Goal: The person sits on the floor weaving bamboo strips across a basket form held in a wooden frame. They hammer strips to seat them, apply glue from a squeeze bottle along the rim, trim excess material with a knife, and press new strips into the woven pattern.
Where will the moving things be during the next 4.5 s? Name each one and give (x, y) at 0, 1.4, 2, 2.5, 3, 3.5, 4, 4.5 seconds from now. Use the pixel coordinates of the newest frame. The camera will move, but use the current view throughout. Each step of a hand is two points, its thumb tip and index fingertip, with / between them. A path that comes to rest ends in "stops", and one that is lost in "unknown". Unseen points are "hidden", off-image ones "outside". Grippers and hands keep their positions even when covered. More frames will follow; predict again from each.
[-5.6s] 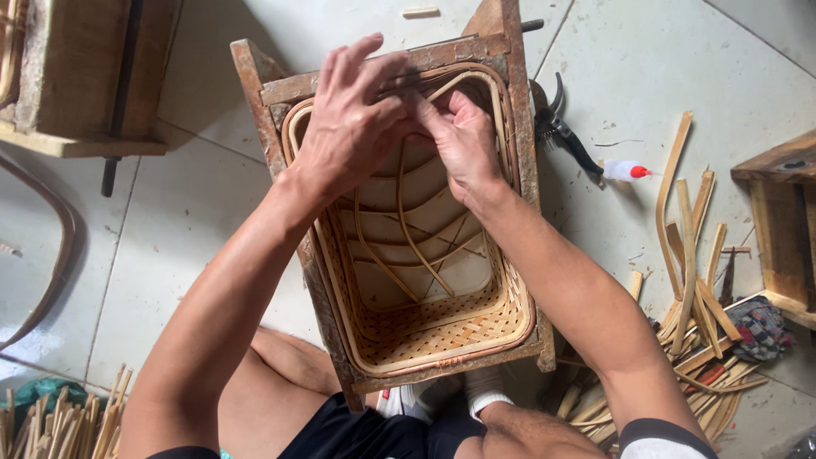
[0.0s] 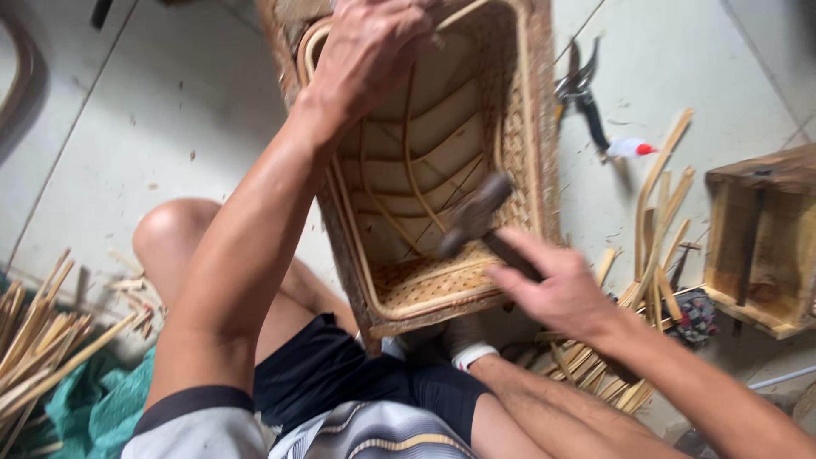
wooden frame with woven basket: (427, 153) (438, 159) (453, 152) (446, 166) (423, 174) (420, 177) stops
dark-handled hammer: (516, 259) (588, 54) (437, 66) outside (544, 53) (543, 42) stops
left hand: (434, 39)/(418, 35) (443, 47)/(432, 38) (454, 26)/(460, 8) (437, 40)/(444, 31) (425, 62)/(412, 55) (418, 68)/(400, 60) (416, 73)/(397, 67) (406, 69)/(387, 66)
right hand: (496, 269)/(491, 233) outside (366, 43)/outside outside outside (495, 25)/(462, 30) outside (364, 183)/(368, 182)

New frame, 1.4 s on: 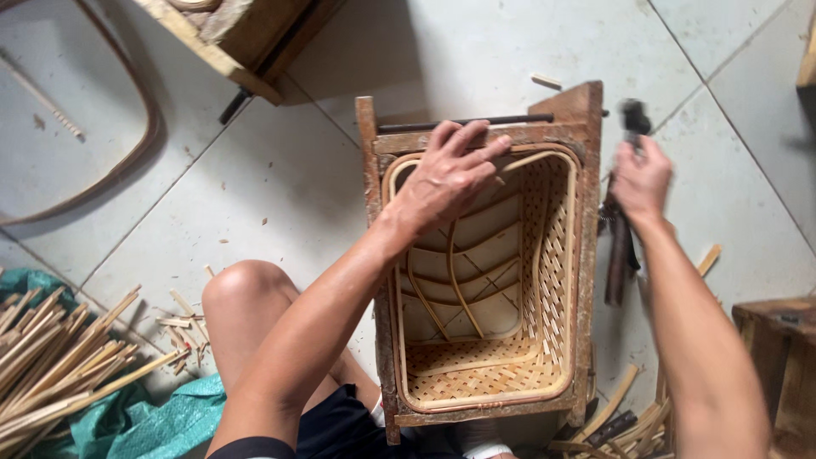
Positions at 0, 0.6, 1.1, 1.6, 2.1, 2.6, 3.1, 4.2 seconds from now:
wooden frame with woven basket: (482, 270) (497, 267) (487, 275) (466, 281) (463, 282) (462, 277) (458, 277) (451, 273)
dark-handled hammer: (627, 191) (497, 202) (719, 166) (586, 178) (590, 190) stops
left hand: (502, 180)/(494, 170) (515, 166)/(522, 154) (497, 170)/(504, 165) (484, 188)/(473, 180) (478, 192)/(463, 184) (475, 196)/(459, 189) (466, 190)/(451, 186) (449, 185)/(439, 178)
right hand: (621, 130)/(623, 125) (445, 186)/(429, 138) (709, 114)/(726, 79) (583, 141)/(608, 120) (551, 173)/(520, 166) (568, 146)/(552, 139) (410, 276)/(411, 271) (358, 282)/(356, 271)

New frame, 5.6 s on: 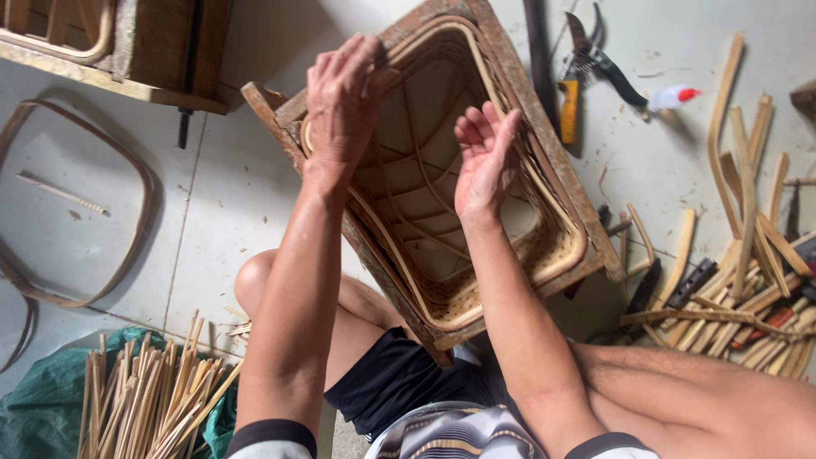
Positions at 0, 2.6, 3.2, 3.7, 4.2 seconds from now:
long curved bamboo strip: (715, 138) (513, 141) (513, 145) (516, 148) (513, 135)
left hand: (395, 60)/(378, 20) (373, 67)/(373, 38) (375, 79)/(395, 40) (383, 93)/(390, 50) (478, 84)/(469, 82)
right hand: (517, 111)/(483, 99) (442, 81)/(430, 54) (433, 94)/(419, 72) (498, 92)/(500, 48) (538, 181)/(543, 152)

